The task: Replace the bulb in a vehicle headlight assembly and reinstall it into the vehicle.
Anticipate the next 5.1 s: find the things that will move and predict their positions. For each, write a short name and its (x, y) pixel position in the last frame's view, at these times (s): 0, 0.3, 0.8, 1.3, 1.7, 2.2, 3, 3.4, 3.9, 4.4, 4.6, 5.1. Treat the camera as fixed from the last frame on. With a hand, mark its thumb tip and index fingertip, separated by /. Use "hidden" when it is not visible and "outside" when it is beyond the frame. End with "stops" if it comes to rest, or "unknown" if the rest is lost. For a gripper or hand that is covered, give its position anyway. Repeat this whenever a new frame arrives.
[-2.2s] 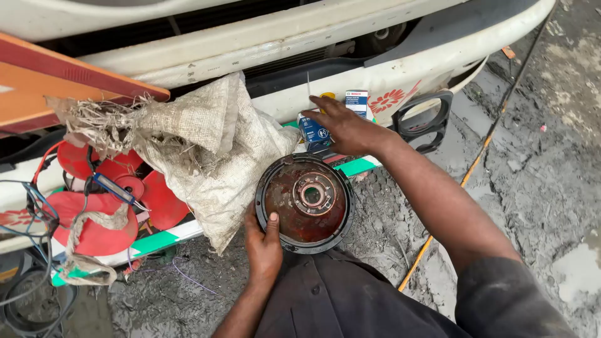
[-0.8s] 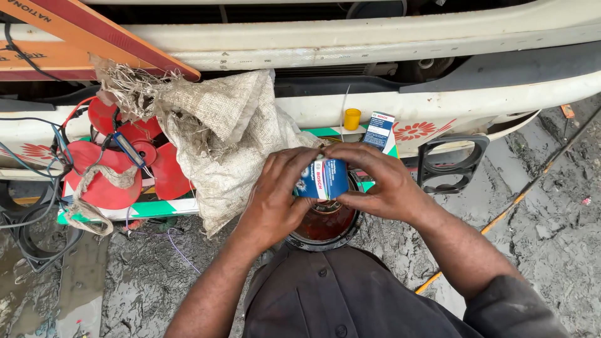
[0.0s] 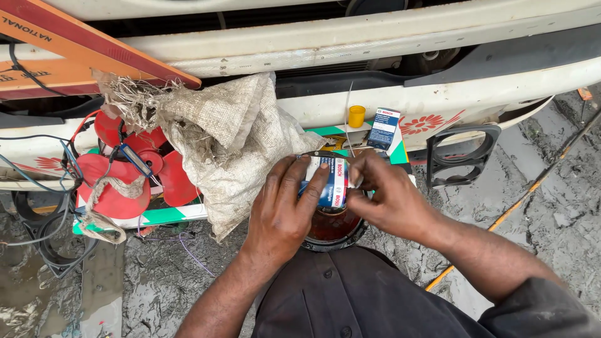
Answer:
blue Bosch bulb box: (325, 182) (327, 186) (331, 185) (340, 185) (249, 249) (220, 263) (216, 257) (215, 261) stops
halogen headlight bulb: hidden hidden hidden (369, 171) (366, 174) (357, 182) (353, 182) stops
left hand: (307, 193)/(323, 164) (313, 198)/(317, 165) (322, 206)/(325, 157) (329, 210)/(333, 155) (250, 273)/(238, 220) (232, 283)/(207, 236) (224, 273)/(198, 239) (222, 274)/(195, 246) stops
right hand: (352, 196)/(356, 176) (359, 189)/(358, 164) (359, 187)/(348, 181) (362, 187)/(364, 178) (390, 181)/(391, 172) (374, 193)/(375, 184) (366, 192)/(362, 174) (362, 192)/(354, 173) stops

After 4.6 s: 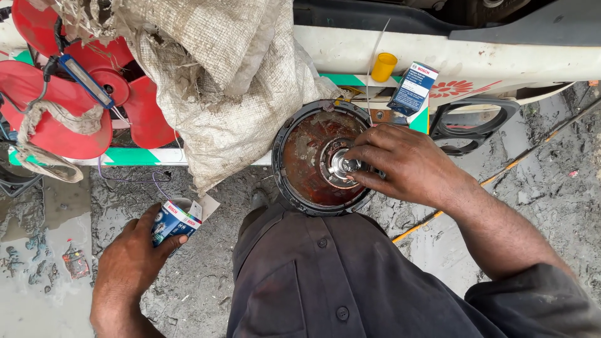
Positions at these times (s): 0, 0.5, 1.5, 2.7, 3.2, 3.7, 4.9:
blue Bosch bulb box: (175, 223) (178, 226) (177, 252) hidden hidden hidden hidden
round rusty headlight housing: (324, 158) (324, 158) (349, 159) hidden hidden hidden (273, 173)
halogen headlight bulb: (343, 164) (344, 162) (371, 158) hidden hidden hidden (281, 180)
left hand: (186, 237)/(158, 204) (189, 238)/(160, 207) (185, 262)/(161, 251) (138, 157)/(138, 155) (152, 139)/(150, 142) (80, 202)/(82, 204) (236, 204)/(223, 205)
right hand: (357, 178)/(352, 156) (356, 179)/(350, 156) (402, 183)/(374, 178) unknown

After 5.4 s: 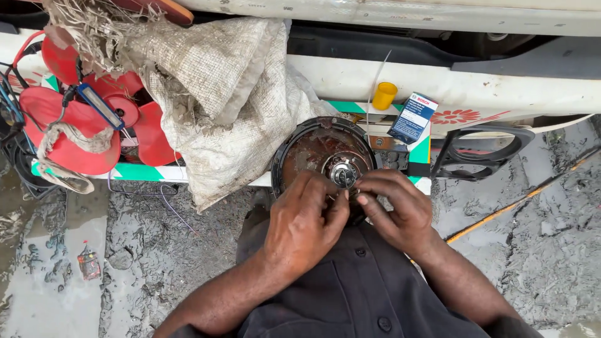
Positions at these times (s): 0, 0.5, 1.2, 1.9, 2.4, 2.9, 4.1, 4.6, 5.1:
wire bulb retaining clip: (348, 193) (346, 162) (331, 142) (330, 151) (328, 144) (332, 150) (341, 154) (341, 158) (351, 163)
left hand: (342, 194)/(327, 190) (346, 178)/(334, 171) (331, 155)/(321, 141) (331, 160)/(320, 144) (325, 156)/(320, 148) (334, 165)/(326, 157) (339, 179)/(347, 168) (351, 196)/(345, 175) (353, 187)/(337, 150)
right hand: (356, 197)/(360, 185) (356, 158)/(358, 148) (339, 140)/(339, 123) (334, 148)/(327, 134) (338, 142)/(330, 127) (342, 148)/(335, 133) (357, 173)/(355, 161) (359, 183)/(352, 168) (365, 175)/(362, 159)

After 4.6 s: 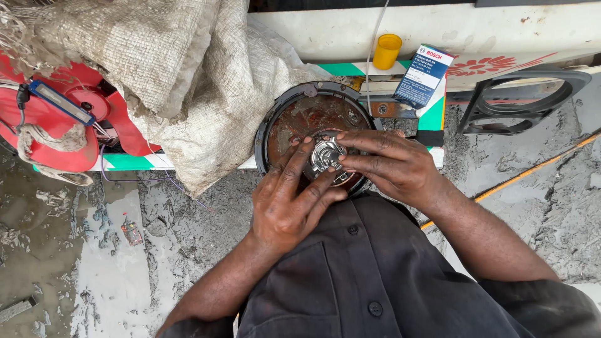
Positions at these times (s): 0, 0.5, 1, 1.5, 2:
halogen headlight bulb: (327, 155) (334, 153) (339, 159) (338, 161) (334, 161)
wire bulb retaining clip: (329, 148) (341, 154) (346, 159) stops
left hand: (342, 192)/(333, 170) (344, 182)/(322, 141) (341, 186)/(332, 152) (338, 188)/(323, 151) (336, 175)/(322, 149)
right hand: (352, 174)/(343, 159) (357, 167)/(353, 148) (362, 169)/(352, 142) (365, 169)/(358, 153) (354, 141)/(359, 136)

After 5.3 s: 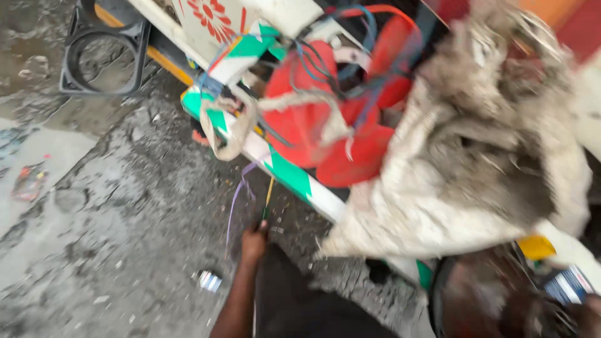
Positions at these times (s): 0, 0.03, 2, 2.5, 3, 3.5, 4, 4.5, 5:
round rusty headlight housing: (488, 300) (484, 297) outside outside outside outside outside outside outside
green-handled screwdriver with yellow shaft: (267, 205) (265, 213) hidden outside outside outside (514, 268) outside outside
left hand: (266, 223)/(267, 228) (261, 237)/(263, 238) outside unknown
right hand: (595, 305)/(589, 304) (590, 305)/(583, 305) outside outside outside/(532, 333) outside/(541, 333) outside outside outside

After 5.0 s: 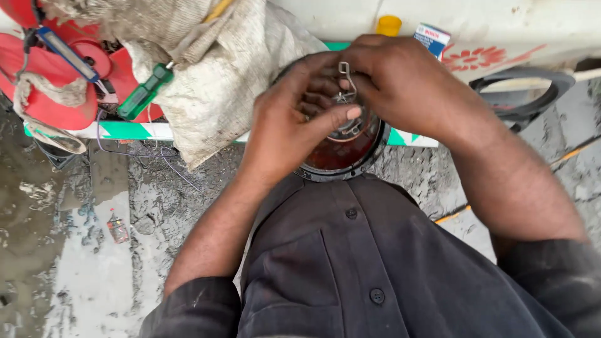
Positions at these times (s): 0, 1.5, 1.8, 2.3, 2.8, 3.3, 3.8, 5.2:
round rusty headlight housing: (333, 127) (331, 113) stops
wire bulb retaining clip: (347, 81) (320, 61) (325, 68) (324, 73) (318, 79) (323, 84) (318, 82) (332, 98)
left hand: (354, 111)/(337, 56) (335, 93)/(320, 71) (329, 85)/(318, 73) (326, 92)/(316, 76) (314, 111)/(309, 106) (316, 116)/(315, 108) (324, 100)/(312, 74) (327, 121)/(325, 107)
right hand: (354, 81)/(345, 66) (322, 69)/(312, 47) (330, 80)/(312, 55) (332, 87)/(319, 66) (334, 101)/(331, 86) (337, 101)/(311, 73) (327, 91)/(317, 68) (340, 107)/(329, 87)

